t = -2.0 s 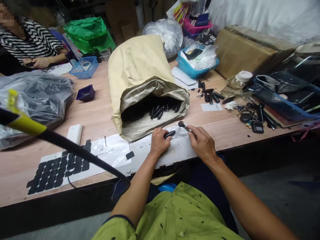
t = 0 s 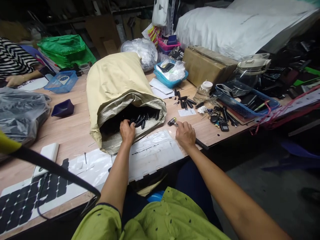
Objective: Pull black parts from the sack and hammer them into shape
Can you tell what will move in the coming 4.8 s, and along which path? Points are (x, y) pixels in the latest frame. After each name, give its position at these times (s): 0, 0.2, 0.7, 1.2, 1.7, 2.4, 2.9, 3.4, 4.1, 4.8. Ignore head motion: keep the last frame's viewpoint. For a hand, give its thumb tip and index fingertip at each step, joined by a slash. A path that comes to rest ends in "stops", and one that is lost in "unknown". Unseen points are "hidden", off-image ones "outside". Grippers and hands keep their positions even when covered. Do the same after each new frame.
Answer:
small hammer with black handle: (178, 126) (178, 126) (179, 126) (178, 129) (167, 139) (168, 136) (179, 124) (179, 124) (178, 124) (176, 127)
black plastic part: (131, 123) (139, 130) (154, 141) (153, 141) (155, 140) (154, 139) (160, 149) hidden hidden hidden
black plastic part: hidden hidden hidden hidden hidden hidden hidden hidden (140, 122) (154, 139)
left hand: (132, 123)/(131, 122) (139, 133)/(139, 130) (154, 143)/(154, 140) (152, 142)/(153, 140) (154, 142)/(154, 141) (153, 142)/(153, 141) (158, 155)/(161, 152) (153, 184)/(156, 177) (140, 126)/(140, 124) (153, 142)/(153, 140)
right hand: (178, 128)/(176, 123) (178, 128)/(177, 123) (178, 128)/(176, 123) (179, 130)/(175, 126) (169, 141)/(163, 137) (170, 138)/(164, 133) (178, 126)/(176, 121) (179, 126)/(177, 121) (178, 127)/(176, 122) (177, 131)/(172, 126)

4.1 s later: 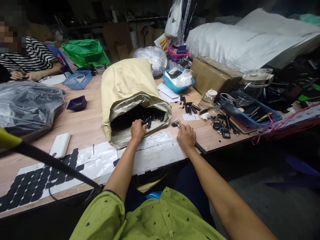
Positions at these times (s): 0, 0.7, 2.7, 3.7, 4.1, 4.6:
small hammer with black handle: (181, 128) (179, 131) (181, 130) (181, 130) (174, 134) (166, 141)
black plastic part: (145, 122) (156, 140) hidden hidden hidden hidden
left hand: (145, 126)/(144, 124) (155, 142)/(155, 140) (147, 181)/(151, 177) (155, 141)/(156, 140) stops
right hand: (180, 130)/(180, 125) (179, 134)/(175, 129) (182, 132)/(181, 128) (181, 132)/(180, 128) (176, 137)/(171, 132) (167, 143)/(162, 139)

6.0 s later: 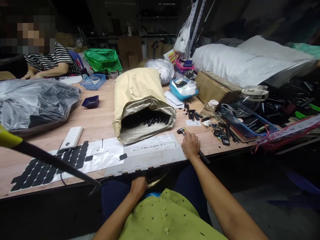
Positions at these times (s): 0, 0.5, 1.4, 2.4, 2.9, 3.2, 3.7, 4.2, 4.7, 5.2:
small hammer with black handle: (186, 135) (184, 135) (184, 136) (174, 141) (179, 136) (178, 136) (180, 136) (179, 136) (179, 137) (174, 139)
black plastic part: hidden (150, 122) (160, 141) (161, 141) (169, 172) hidden hidden hidden hidden hidden
left hand: (146, 180)/(149, 177) (151, 124)/(150, 123) (157, 143)/(159, 141) (159, 144)/(160, 142) (163, 172)/(167, 169) unknown
right hand: (185, 137)/(185, 133) (184, 138)/(183, 133) (184, 138)/(181, 134) (175, 143)/(171, 138) (179, 138)/(178, 134) (179, 138)/(178, 133) (180, 139)/(179, 134) (179, 139)/(178, 134) (179, 139)/(178, 134) (175, 141)/(171, 137)

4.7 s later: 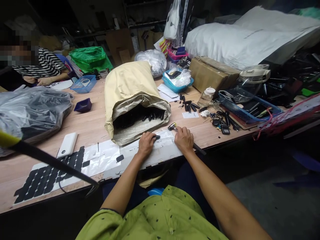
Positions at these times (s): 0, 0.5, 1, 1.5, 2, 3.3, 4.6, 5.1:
small hammer with black handle: (177, 131) (172, 134) (164, 135) (178, 131) (180, 129) (179, 130) (165, 139) (166, 137)
black plastic part: (156, 137) (156, 137) (156, 137) (155, 137) (165, 173) hidden hidden hidden
left hand: (153, 138)/(156, 136) (155, 140)/(155, 132) (155, 140)/(155, 130) (155, 140)/(156, 133) (161, 174)/(166, 170) (124, 125)/(122, 124) (155, 139)/(157, 137) (155, 139)/(157, 137)
right hand: (177, 133)/(176, 128) (173, 136)/(169, 132) (165, 138)/(161, 134) (179, 133)/(176, 129) (180, 132)/(178, 127) (179, 132)/(178, 127) (167, 141)/(162, 137) (169, 139)/(163, 134)

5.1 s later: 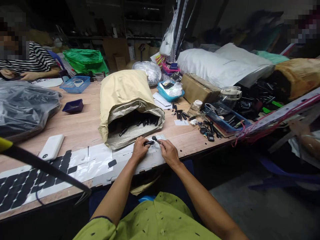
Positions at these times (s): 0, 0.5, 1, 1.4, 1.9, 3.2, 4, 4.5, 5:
small hammer with black handle: (159, 143) (169, 136) (170, 136) (170, 137) (170, 136) (156, 147) (169, 136) stops
black plastic part: (149, 143) (153, 151) hidden hidden hidden hidden hidden hidden hidden
black plastic part: (123, 131) (123, 131) (123, 131) (125, 130) (141, 139) (149, 142) (157, 181) hidden hidden
left hand: (148, 145)/(150, 143) (152, 156)/(155, 153) (145, 181)/(148, 176) (128, 133)/(128, 129) (138, 141)/(139, 140) (148, 145)/(150, 143) (151, 183)/(155, 179) (152, 165)/(153, 165) (129, 127)/(128, 126)
right hand: (162, 144)/(157, 140) (170, 138)/(168, 134) (171, 139)/(168, 134) (170, 139)/(168, 134) (170, 139)/(168, 134) (157, 148)/(152, 143) (169, 138)/(167, 133) stops

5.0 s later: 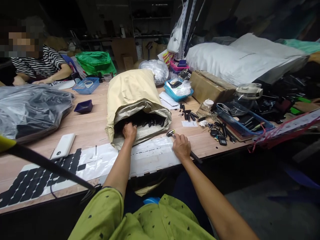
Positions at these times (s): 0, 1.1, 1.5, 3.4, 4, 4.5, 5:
small hammer with black handle: (175, 137) (164, 144) (160, 146) (176, 135) (177, 135) (165, 146) (168, 142)
left hand: (135, 127)/(134, 126) (155, 145)/(155, 143) (155, 145)/(155, 144) (130, 128)/(128, 126) (153, 146)/(155, 141) (156, 147)/(156, 144) (157, 147)/(157, 140)
right hand: (176, 140)/(174, 135) (166, 146)/(161, 141) (162, 148)/(156, 142) (176, 138)/(175, 133) (177, 138)/(175, 133) (167, 148)/(162, 143) (170, 144)/(166, 139)

